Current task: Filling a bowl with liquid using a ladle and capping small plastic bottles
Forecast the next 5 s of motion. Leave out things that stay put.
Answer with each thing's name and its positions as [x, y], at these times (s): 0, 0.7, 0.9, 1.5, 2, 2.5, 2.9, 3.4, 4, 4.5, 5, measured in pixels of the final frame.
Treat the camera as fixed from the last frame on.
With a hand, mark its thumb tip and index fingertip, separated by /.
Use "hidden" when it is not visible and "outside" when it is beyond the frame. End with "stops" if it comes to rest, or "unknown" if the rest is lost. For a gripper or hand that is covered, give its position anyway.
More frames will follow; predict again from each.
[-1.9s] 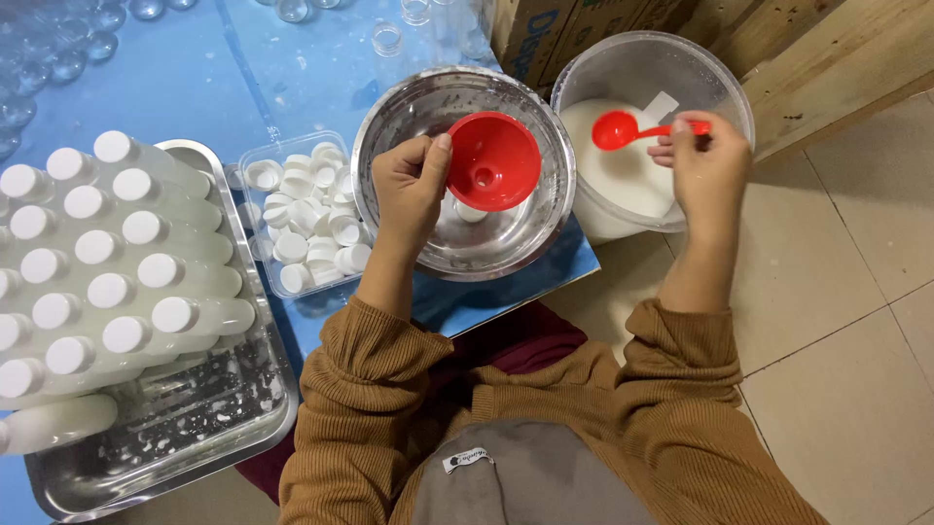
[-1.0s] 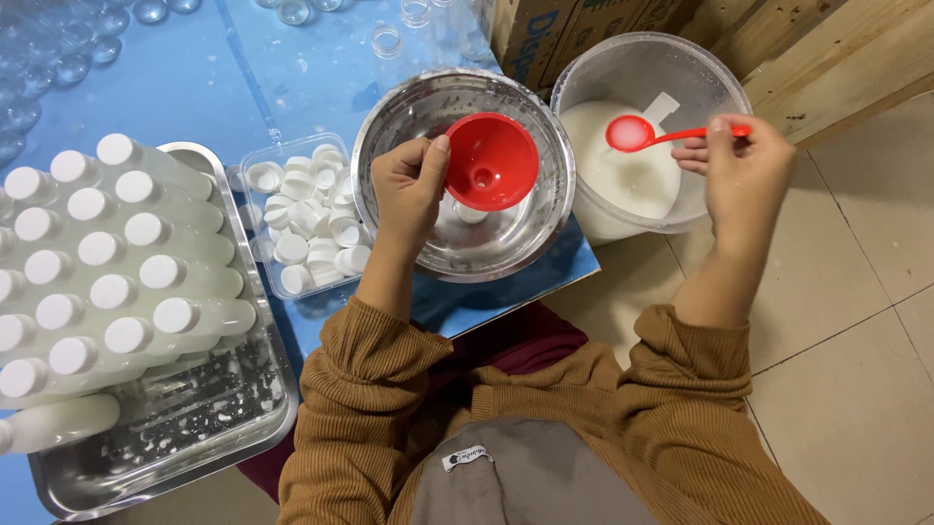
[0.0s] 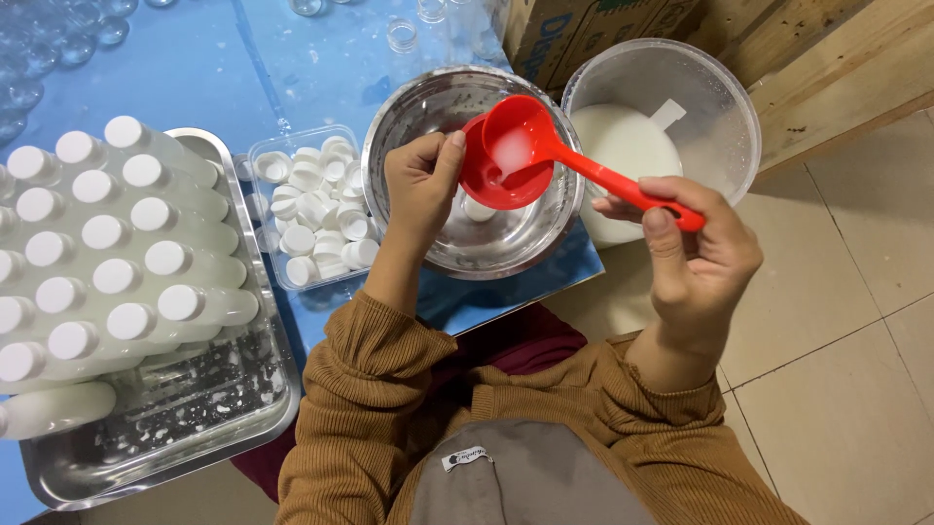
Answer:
red plastic ladle: [584, 165] [696, 118] [679, 119] [656, 148] [698, 118] [591, 154] [565, 168] [687, 135] [667, 156] [662, 152] [670, 150]
right hand: [647, 206]/[642, 183] [770, 159]/[764, 135] [707, 123]/[706, 115] [677, 135]/[676, 135] [796, 110]/[779, 112] [677, 174]/[666, 161] [620, 220]/[619, 204] [749, 188]/[752, 175] [668, 150]/[673, 145] [687, 140]/[687, 135] [705, 136]/[701, 134]

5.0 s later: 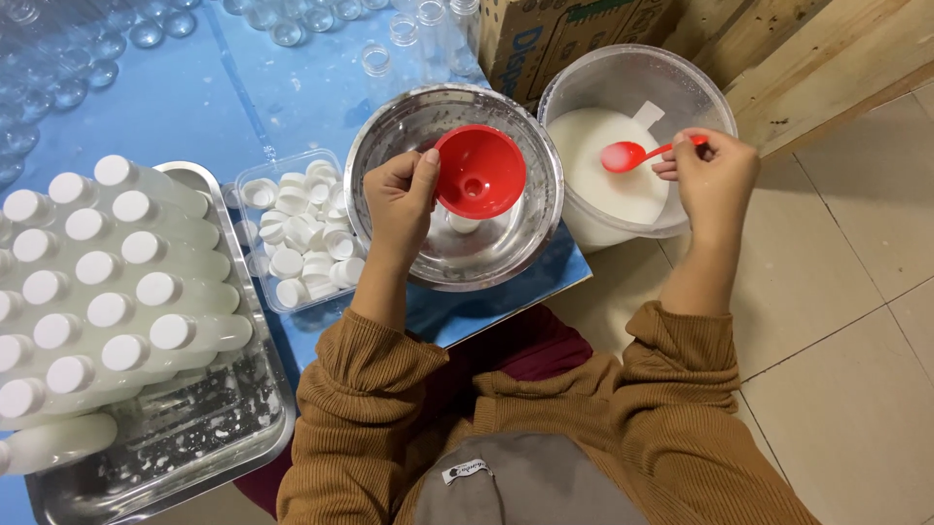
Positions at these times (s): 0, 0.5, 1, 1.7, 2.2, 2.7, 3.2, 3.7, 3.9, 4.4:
red plastic ladle: [648, 153] [665, 128] [548, 172] [644, 136] [634, 163] [659, 149] [608, 145] [534, 181] [533, 185] [623, 142]
right hand: [681, 138]/[677, 136] [752, 119]/[736, 119] [609, 204]/[607, 183] [691, 187]/[688, 177] [644, 160]/[640, 148] [728, 143]/[714, 146] [731, 159]/[701, 151] [591, 221]/[597, 198] [574, 236]/[582, 215] [672, 211]/[673, 202]

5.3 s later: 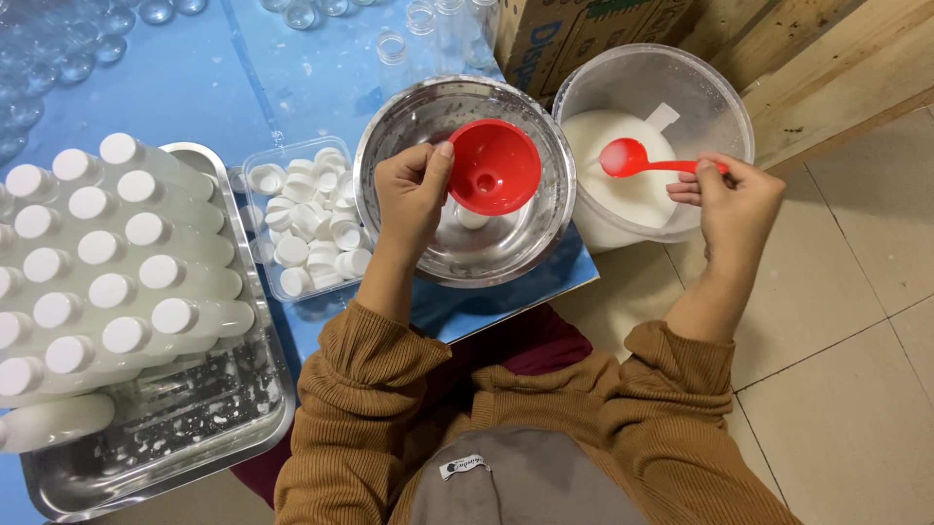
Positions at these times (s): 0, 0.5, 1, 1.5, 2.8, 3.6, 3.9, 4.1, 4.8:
red plastic ladle: [655, 165] [655, 143] [538, 180] [648, 124] [674, 143] [541, 181] [538, 174] [540, 178] [656, 154]
right hand: [701, 163]/[692, 158] [759, 168]/[732, 158] [600, 230]/[596, 214] [715, 190]/[708, 180] [797, 159]/[772, 146] [620, 226]/[614, 207] [607, 233]/[603, 218] [595, 235]/[598, 220] [683, 149]/[673, 146]

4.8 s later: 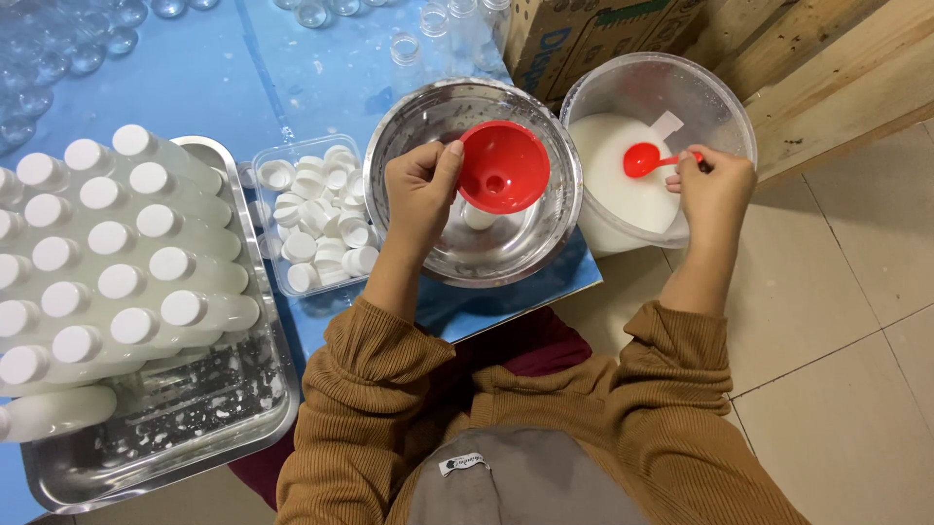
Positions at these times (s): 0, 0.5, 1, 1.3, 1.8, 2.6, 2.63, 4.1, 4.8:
red plastic ladle: [660, 160] [664, 174] [657, 148] [598, 159] [556, 184] [658, 146] [660, 152] [592, 171] [651, 149]
right hand: [687, 156]/[677, 153] [720, 158]/[708, 157] [786, 144]/[765, 140] [718, 167]/[700, 153] [620, 220]/[618, 195] [700, 183]/[694, 167] [693, 182]/[689, 168] [668, 206]/[657, 186] [710, 204]/[703, 183]

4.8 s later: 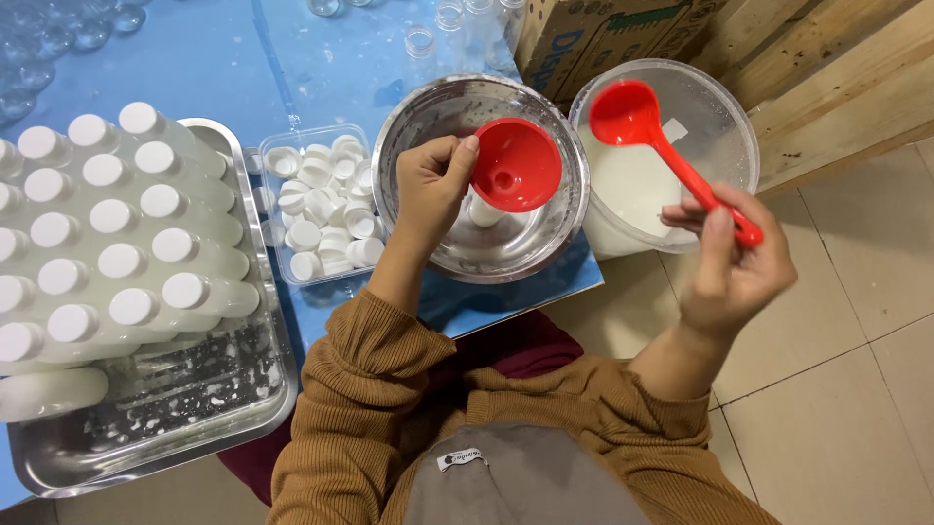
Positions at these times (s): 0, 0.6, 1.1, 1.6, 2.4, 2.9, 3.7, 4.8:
red plastic ladle: [667, 153] [633, 189] [682, 163] [625, 159] [581, 180] [579, 183] [656, 189] [651, 158]
right hand: [723, 210]/[716, 190] [662, 173]/[655, 170] [758, 164]/[740, 161] [713, 180]/[693, 167] [632, 242]/[620, 218] [624, 242]/[611, 222] [684, 167]/[671, 173] [774, 166]/[737, 158]

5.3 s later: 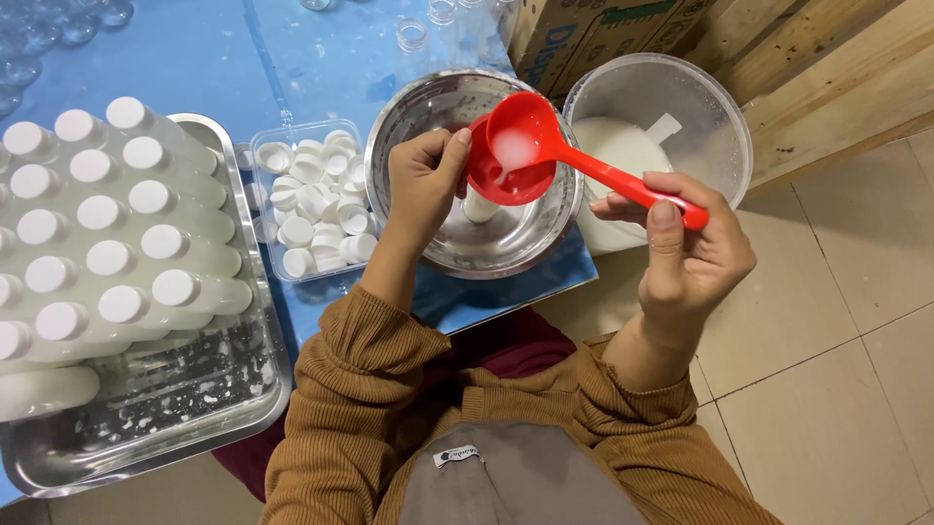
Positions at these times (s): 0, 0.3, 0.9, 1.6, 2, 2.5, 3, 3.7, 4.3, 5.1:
red plastic funnel: [505, 172] [499, 164] [497, 165] [498, 155] [440, 134] [424, 181] [436, 193] stops
red plastic ladle: [581, 162] [589, 163] [581, 164] [597, 175] [677, 180] [674, 201] [681, 202] [666, 188] [533, 159] [526, 180]
left hand: [466, 133]/[461, 184] [459, 131]/[457, 182] [455, 129]/[456, 181] [462, 120]/[463, 176] [384, 130]/[402, 174] [412, 177]/[411, 211] [437, 197]/[424, 217] [436, 231]/[431, 235] [427, 245]/[429, 242] [320, 276]/[272, 253]
right hand: [661, 200]/[646, 181] [674, 200]/[659, 179] [673, 198]/[654, 179] [707, 216]/[677, 186] [818, 253]/[783, 212] [692, 253]/[691, 234] [704, 263]/[704, 250] [690, 254]/[693, 235] [566, 196]/[573, 165] [321, 270]/[289, 238]

